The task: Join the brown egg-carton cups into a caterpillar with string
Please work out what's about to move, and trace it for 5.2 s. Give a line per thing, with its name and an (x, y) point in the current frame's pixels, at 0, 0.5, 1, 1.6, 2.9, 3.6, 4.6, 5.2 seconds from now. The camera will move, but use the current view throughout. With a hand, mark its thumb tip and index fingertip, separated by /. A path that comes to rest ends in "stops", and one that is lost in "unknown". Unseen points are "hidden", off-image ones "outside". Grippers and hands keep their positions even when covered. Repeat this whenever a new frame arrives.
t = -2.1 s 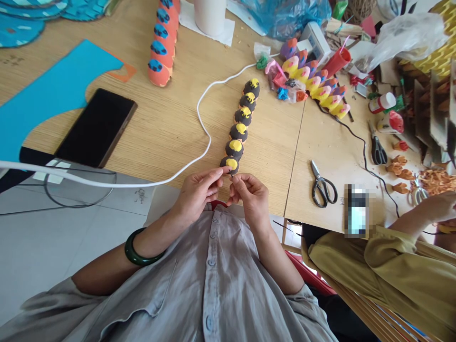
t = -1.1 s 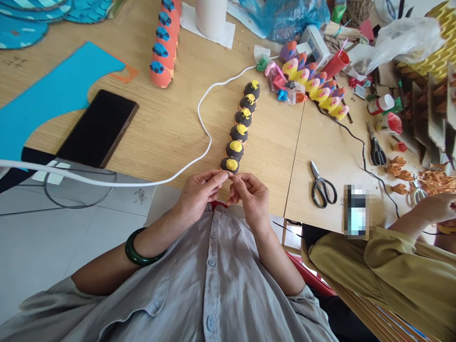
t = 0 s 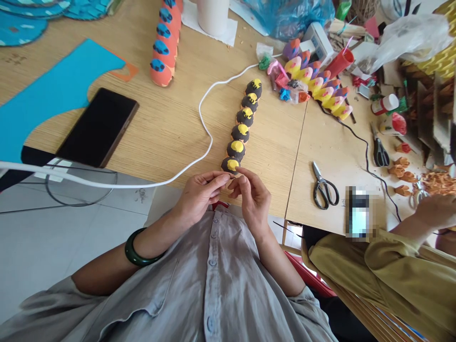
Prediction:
small dark clay piece: (233, 176) (233, 175) (234, 176) (234, 178) (231, 175) (232, 175) (232, 175) (231, 150)
left hand: (233, 175)/(231, 179) (233, 175)/(231, 180) (233, 175)/(232, 179) (232, 178)/(233, 179) (227, 174)/(230, 179) (228, 176)/(236, 179) (228, 173)/(229, 178) (230, 147)/(230, 151)
right hand: (241, 176)/(233, 171) (239, 183)/(234, 176) (239, 184)/(234, 178) (236, 184)/(231, 179) (231, 178)/(229, 182) (234, 175)/(234, 181) (234, 176)/(234, 183) (262, 139)/(253, 151)

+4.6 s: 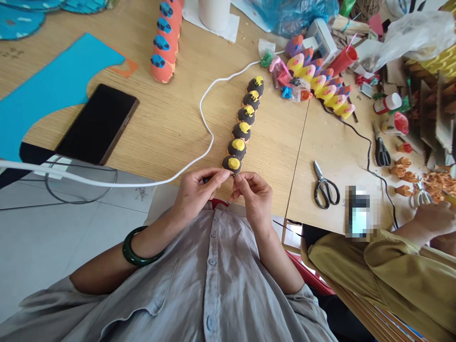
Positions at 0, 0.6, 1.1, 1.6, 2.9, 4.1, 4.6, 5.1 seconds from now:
brown egg-carton strip with yellow spots: (244, 123) (244, 123) (244, 123) (244, 123) (244, 123) (250, 103) (248, 96) (248, 96)
small dark clay piece: (233, 174) (232, 149) (242, 111) (241, 128) (242, 124) (247, 112) (247, 110) (246, 103)
left hand: (229, 172)/(231, 177) (232, 146)/(231, 150) (245, 111)/(240, 117) (243, 125)/(239, 130) (243, 125)/(241, 124) (247, 113)/(250, 110) (247, 111)/(249, 106) (244, 71)/(264, 97)
right hand: (236, 174)/(235, 182) (264, 138)/(254, 150) (272, 113)/(265, 115) (269, 114)/(261, 115) (268, 114)/(260, 116) (266, 113)/(261, 115) (266, 113)/(261, 115) (255, 116)/(255, 105)

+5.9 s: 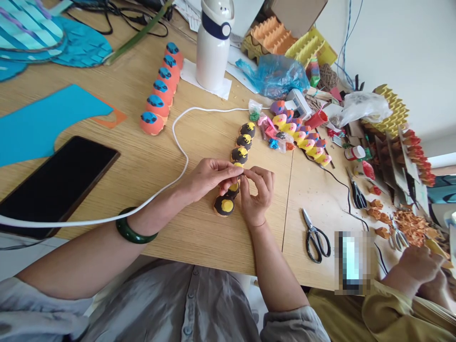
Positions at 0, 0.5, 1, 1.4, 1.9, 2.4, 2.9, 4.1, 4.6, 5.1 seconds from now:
left hand: (245, 170)/(238, 180) (246, 169)/(235, 182) (245, 166)/(232, 181) (245, 167)/(234, 180) (244, 168)/(236, 178) (244, 169)/(237, 178) (244, 169)/(237, 178) (234, 160)/(238, 156) (239, 164)/(239, 165) (240, 169)/(245, 167)
right hand: (243, 175)/(240, 172) (242, 175)/(241, 175) (240, 176)/(239, 176) (242, 175)/(240, 173) (243, 175)/(241, 172) (243, 174)/(240, 173) (242, 174)/(239, 172) (247, 171)/(243, 175) (253, 168)/(247, 171) (249, 168)/(241, 177)

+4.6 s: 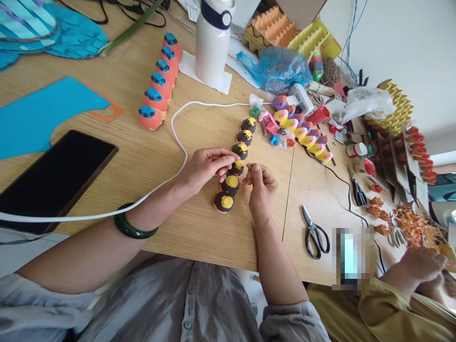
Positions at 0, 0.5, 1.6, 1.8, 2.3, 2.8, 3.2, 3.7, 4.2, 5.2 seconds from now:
left hand: (239, 160)/(239, 161) (240, 165)/(246, 163) (243, 167)/(245, 161) (243, 166)/(245, 162) (244, 169)/(247, 162) (243, 169)/(245, 166) (243, 166)/(244, 162) (238, 164)/(243, 162) (247, 165)/(233, 173) (241, 162)/(235, 168)
right hand: (254, 164)/(247, 167) (249, 164)/(241, 173) (245, 167)/(241, 167) (248, 165)/(243, 170) (248, 165)/(243, 172) (246, 166)/(240, 177) (247, 166)/(243, 174) (244, 167)/(244, 169) (243, 168)/(243, 167) (243, 170)/(242, 165)

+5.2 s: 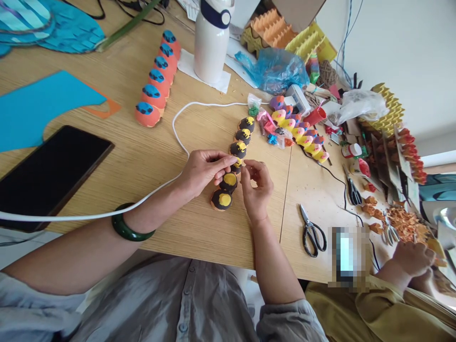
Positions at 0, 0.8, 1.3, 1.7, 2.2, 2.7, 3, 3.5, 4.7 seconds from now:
small dark clay piece: (241, 161) (240, 165) (239, 160) (238, 160) (232, 155) (219, 167) (225, 182) (230, 212) (222, 222)
left hand: (240, 159)/(234, 166) (244, 167)/(239, 166) (241, 162)/(235, 168) (241, 160)/(234, 169) (235, 153)/(229, 159) (221, 169)/(220, 169) (226, 185)/(226, 184) (232, 214)/(229, 216) (220, 221)/(220, 228)
right hand: (242, 168)/(241, 163) (243, 168)/(238, 165) (244, 169)/(237, 161) (249, 168)/(242, 161) (255, 166)/(246, 161) unknown

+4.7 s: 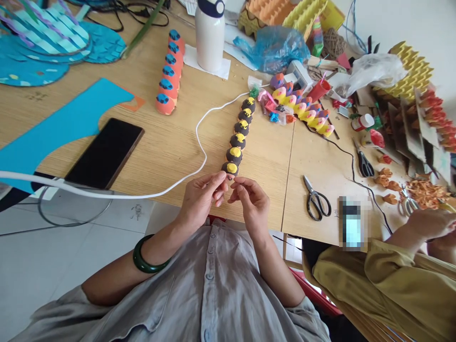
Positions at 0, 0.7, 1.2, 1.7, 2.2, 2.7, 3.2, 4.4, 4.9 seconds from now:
small dark clay piece: (230, 178) (234, 184) (234, 186) (234, 184) (233, 185) stops
left hand: (228, 172)/(229, 183) (232, 184)/(238, 184) (229, 188)/(239, 184) (228, 188)/(237, 183) (228, 189)/(237, 184) (228, 188)/(238, 184) (228, 188)/(237, 183) (218, 186)/(224, 183) (220, 187)/(227, 184)
right hand: (238, 184)/(234, 180) (237, 181)/(232, 187) stops

